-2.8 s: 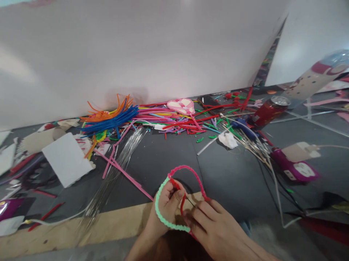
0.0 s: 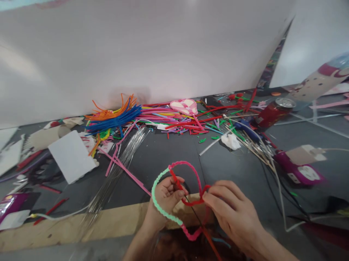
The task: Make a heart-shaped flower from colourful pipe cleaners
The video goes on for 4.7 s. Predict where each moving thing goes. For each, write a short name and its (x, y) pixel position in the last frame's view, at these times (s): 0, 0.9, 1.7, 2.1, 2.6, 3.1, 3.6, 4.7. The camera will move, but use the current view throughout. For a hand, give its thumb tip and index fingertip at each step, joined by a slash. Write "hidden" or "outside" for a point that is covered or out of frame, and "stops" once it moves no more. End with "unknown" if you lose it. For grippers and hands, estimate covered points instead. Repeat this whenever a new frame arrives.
pink and mint pipe cleaner heart frame: (177, 199) (180, 202) (192, 212) (192, 210) (187, 202) (181, 194) (177, 193) (180, 191)
red pipe cleaner: (191, 202) (186, 197) (198, 211) (196, 205) (192, 196) (194, 193) (190, 200) (187, 193)
left hand: (185, 189)/(181, 183) (191, 197)/(191, 202) (208, 210)/(209, 219) (203, 203)/(201, 208) (199, 197)/(196, 201) (192, 189)/(190, 192) (183, 183)/(178, 184) (187, 185)/(183, 184)
right hand: (213, 200)/(203, 203) (202, 202)/(193, 203) (195, 210)/(197, 219) (196, 206)/(196, 216) (206, 201)/(203, 203) (207, 201)/(202, 205) (206, 224)/(202, 230) (198, 221)/(192, 209)

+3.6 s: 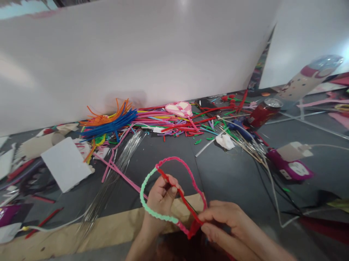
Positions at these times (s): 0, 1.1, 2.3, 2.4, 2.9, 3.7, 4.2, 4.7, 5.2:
pink and mint pipe cleaner heart frame: (173, 196) (176, 194) (180, 203) (178, 198) (188, 166) (151, 171) (155, 168) (157, 165) (155, 162)
red pipe cleaner: (187, 202) (184, 195) (189, 205) (189, 202) (188, 170) (156, 169) (161, 163) (163, 161) (161, 156)
left hand: (179, 186)/(174, 187) (183, 187)/(180, 187) (188, 194)/(185, 198) (187, 192)/(185, 191) (176, 191)/(177, 189) (159, 160)/(157, 165) (155, 155)/(159, 158) (159, 157)/(160, 159) (155, 153)/(155, 157)
right hand: (203, 225)/(199, 232) (196, 223)/(189, 211) (199, 203)/(193, 214) (198, 199)/(190, 206) (199, 180)/(189, 168) (165, 197)/(153, 187) (170, 163)/(169, 170) (170, 159)/(171, 165) (167, 153)/(164, 151)

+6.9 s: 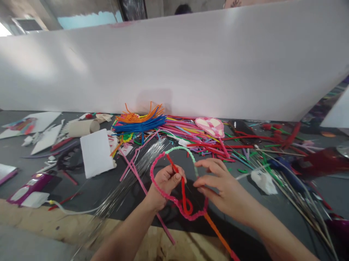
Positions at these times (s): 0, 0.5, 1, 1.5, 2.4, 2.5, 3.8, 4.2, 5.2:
pink and mint pipe cleaner heart frame: (178, 181) (181, 190) (181, 189) (179, 192) (190, 188) (191, 188) (192, 193) (192, 189) (181, 178)
red pipe cleaner: (184, 194) (175, 205) (176, 201) (186, 188) (190, 185) (191, 185) (189, 184) (189, 181) (188, 178)
left hand: (183, 174)/(182, 176) (180, 180)/(176, 184) (178, 178)/(177, 181) (177, 179)/(177, 182) (190, 181)/(189, 183) (191, 181)/(190, 183) (191, 177)/(191, 184) (194, 186)/(193, 185) (187, 174)/(184, 178)
right hand: (203, 183)/(196, 187) (195, 210)/(186, 198) (200, 221)/(184, 209) (199, 180)/(202, 185) (197, 194)/(191, 192) (197, 194)/(191, 192) (195, 190)/(196, 195) (196, 185)/(196, 190) (197, 180)/(194, 182)

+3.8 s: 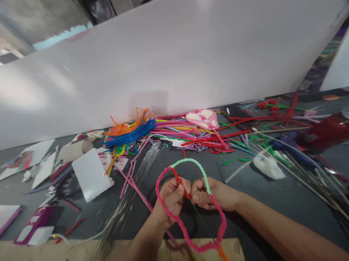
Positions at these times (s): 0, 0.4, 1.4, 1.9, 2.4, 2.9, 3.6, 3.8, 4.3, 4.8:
pink and mint pipe cleaner heart frame: (190, 202) (189, 196) (176, 188) (177, 193) (176, 191) (172, 190) (185, 197) (186, 196) (182, 190) (178, 188)
red pipe cleaner: (185, 192) (185, 188) (184, 185) (185, 188) (182, 197) (176, 196) (189, 214) (190, 205) (189, 187) (189, 195)
left hand: (185, 186)/(187, 191) (190, 195)/(190, 192) (181, 182)/(181, 185) (183, 185)/(183, 189) (184, 184)/(182, 187) (179, 182)/(180, 185) (185, 192)/(188, 196) (186, 191)/(188, 194) (185, 184)/(186, 187) (188, 190)/(187, 187)
right hand: (192, 198)/(197, 201) (193, 192)/(196, 196) (194, 185)/(192, 187) (192, 188)/(194, 193) (190, 204)/(189, 210) (190, 230)/(184, 224) (189, 209)/(193, 209) (187, 200)/(191, 197) (190, 187)/(192, 187) (197, 181)/(188, 177)

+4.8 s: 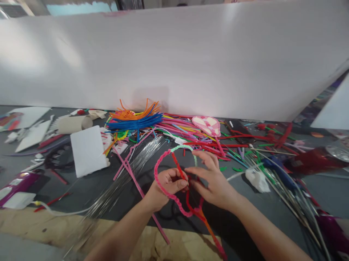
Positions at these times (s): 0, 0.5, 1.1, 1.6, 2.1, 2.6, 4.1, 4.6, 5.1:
pink and mint pipe cleaner heart frame: (178, 178) (172, 176) (172, 174) (179, 183) (179, 184) (182, 185) (175, 177) (169, 168) (171, 172)
red pipe cleaner: (187, 187) (182, 180) (180, 178) (185, 196) (186, 196) (189, 198) (185, 189) (180, 181) (184, 183)
left hand: (188, 181)/(186, 180) (183, 172)/(179, 173) (185, 178)/(181, 172) (187, 188)/(183, 182) (187, 187)/(184, 183) (189, 190)/(185, 184) (183, 180)/(180, 177) (180, 172)/(176, 169) (183, 174)/(179, 172)
right hand: (196, 177)/(188, 171) (192, 187)/(188, 190) (190, 190)/(184, 187) (186, 200)/(184, 204) (190, 181)/(191, 179) (188, 198)/(190, 201) (186, 186)/(185, 185) (189, 183)/(187, 186) (191, 184)/(188, 186)

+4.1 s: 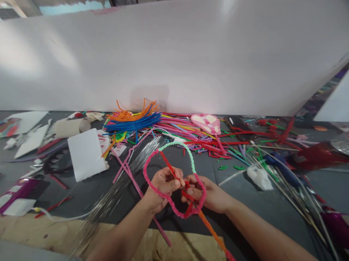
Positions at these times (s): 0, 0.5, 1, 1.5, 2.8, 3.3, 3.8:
pink and mint pipe cleaner heart frame: (174, 179) (167, 170) (170, 174) (171, 176) (175, 176) (174, 180) (174, 176)
red pipe cleaner: (184, 191) (180, 183) (184, 185) (180, 190) (185, 181) (184, 184) (181, 177)
left hand: (182, 182)/(179, 179) (180, 174)/(175, 171) (183, 176)/(178, 173) (179, 179)/(174, 176) (184, 175)/(183, 177) (185, 175)/(181, 179) (186, 181)/(183, 176)
right hand: (186, 188)/(185, 187) (189, 184)/(187, 188) (191, 186)/(188, 187) (195, 170)/(194, 174) (195, 178)/(188, 179) (190, 184)/(193, 195) (194, 197)/(185, 194)

